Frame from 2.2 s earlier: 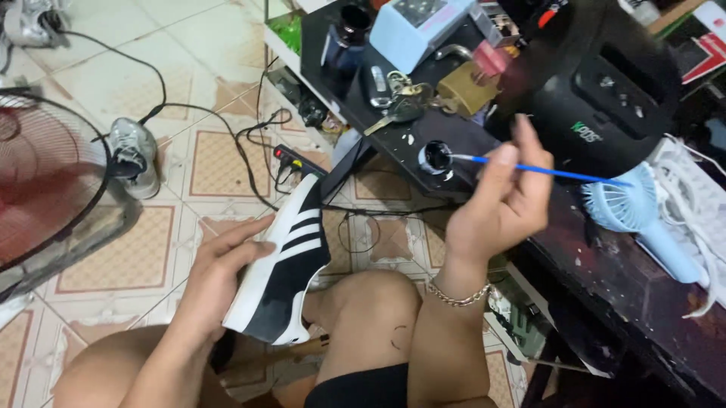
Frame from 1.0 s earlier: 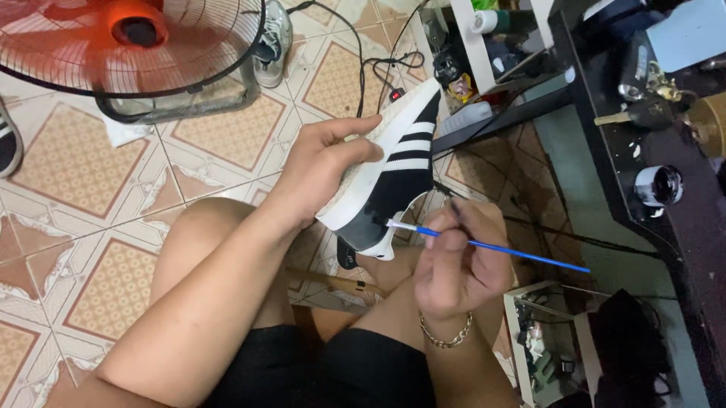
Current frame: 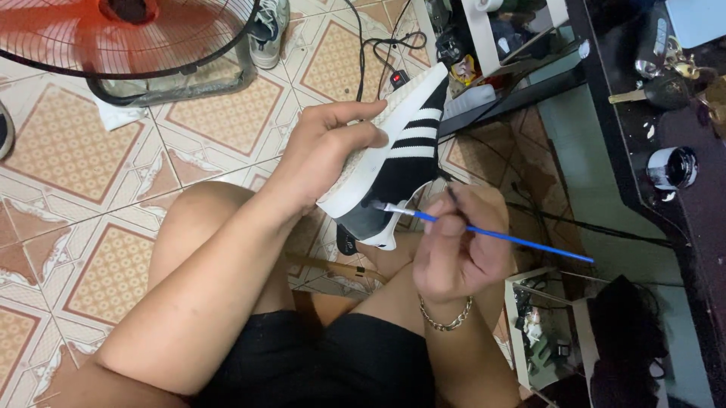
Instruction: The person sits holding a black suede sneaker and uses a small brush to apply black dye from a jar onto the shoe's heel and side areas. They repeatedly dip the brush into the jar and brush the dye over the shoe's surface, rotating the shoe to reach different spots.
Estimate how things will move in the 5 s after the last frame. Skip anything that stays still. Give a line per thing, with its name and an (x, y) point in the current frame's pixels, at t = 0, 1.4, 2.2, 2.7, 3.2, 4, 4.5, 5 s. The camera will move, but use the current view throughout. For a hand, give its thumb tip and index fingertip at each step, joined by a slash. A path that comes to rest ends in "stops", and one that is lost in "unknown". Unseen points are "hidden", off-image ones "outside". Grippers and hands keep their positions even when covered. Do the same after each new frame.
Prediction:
black sneaker with white stripes: (390, 160) (392, 159) (391, 157) (385, 147) (370, 147) (404, 124) (409, 125) (414, 132)
small blue paintbrush: (483, 232) (476, 231) (483, 220) (706, 287) outside outside outside (521, 199)
left hand: (376, 136)/(390, 111) (379, 136)/(390, 108) (378, 138)/(391, 109) (365, 125)/(383, 107) (362, 122)/(381, 114) (401, 93)/(421, 89) (394, 94)/(412, 80) (395, 97)/(414, 91)
right hand: (456, 218)/(466, 189) (437, 219)/(448, 189) (448, 201)/(462, 171) (690, 252)/outside outside outside outside (492, 181)/(495, 153)

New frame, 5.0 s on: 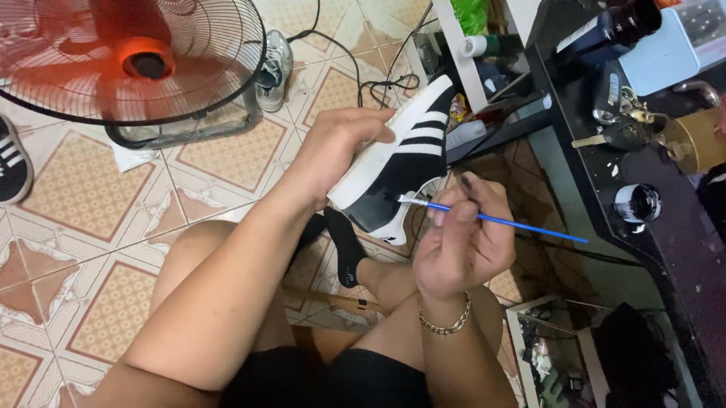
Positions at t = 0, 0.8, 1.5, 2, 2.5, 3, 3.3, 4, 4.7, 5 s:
black sneaker with white stripes: (398, 163) (395, 161) (398, 163) (392, 173) (386, 179) (396, 176) (402, 177) (402, 175) (400, 166) (399, 166)
small blue paintbrush: (490, 219) (479, 227) (496, 235) outside outside outside (535, 218) (505, 209) (501, 227) (498, 233)
left hand: (379, 133)/(397, 127) (379, 133)/(396, 125) (383, 137)/(399, 124) (384, 147)/(402, 136) (379, 152)/(394, 140) (381, 148)/(393, 147) (390, 147)/(407, 137) (391, 144)/(408, 134) (388, 141)/(409, 125) (386, 141)/(406, 125)
right hand: (464, 204)/(465, 179) (450, 210)/(459, 185) (456, 211)/(466, 188) outside (705, 216)/outside outside (518, 208)/(524, 178) (478, 197)/(476, 171) (466, 201)/(473, 177) (459, 204)/(466, 181)

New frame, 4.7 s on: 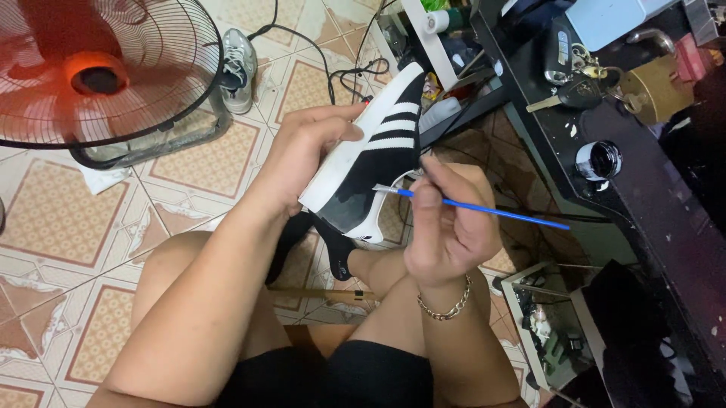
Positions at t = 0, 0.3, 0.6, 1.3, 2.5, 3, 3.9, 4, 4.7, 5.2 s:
black sneaker with white stripes: (368, 156) (366, 156) (368, 153) (366, 174) (367, 159) (362, 157) (364, 159) (363, 159) (365, 161) (365, 165)
small blue paintbrush: (468, 206) (466, 213) (473, 220) outside (555, 222) (448, 212) (457, 212) (453, 215) (456, 209) (589, 241)
left hand: (349, 133)/(372, 113) (348, 132)/(369, 113) (349, 129)/(367, 109) (358, 143)/(372, 133) (352, 125)/(363, 136) (346, 118)/(358, 131) (349, 124)/(363, 135) (349, 124)/(363, 135) (353, 124)/(366, 134) (352, 131)/(366, 136)
right hand: (431, 185)/(435, 159) (425, 189)/(429, 164) (427, 193)/(429, 170) outside (534, 200)/(551, 169) (414, 196)/(421, 169) (420, 193)/(424, 171) (416, 197)/(420, 175) (416, 189)/(420, 168) (570, 211)/(595, 181)

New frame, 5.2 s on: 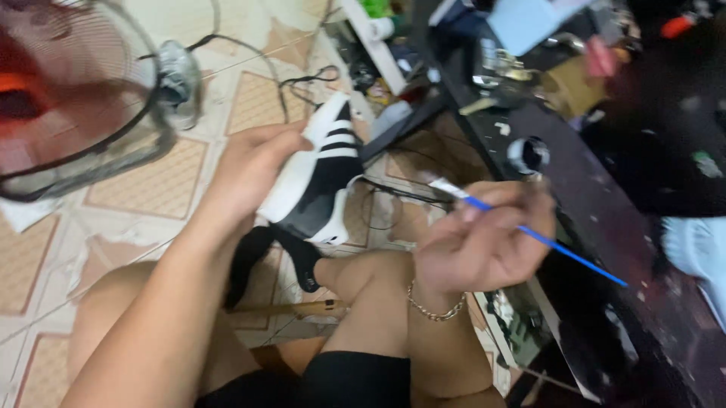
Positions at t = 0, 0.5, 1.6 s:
small blue paintbrush: (524, 229) (607, 191) (414, 226)
right hand: (504, 203)/(524, 173) (585, 161)/(609, 138) (384, 216)/(394, 186)

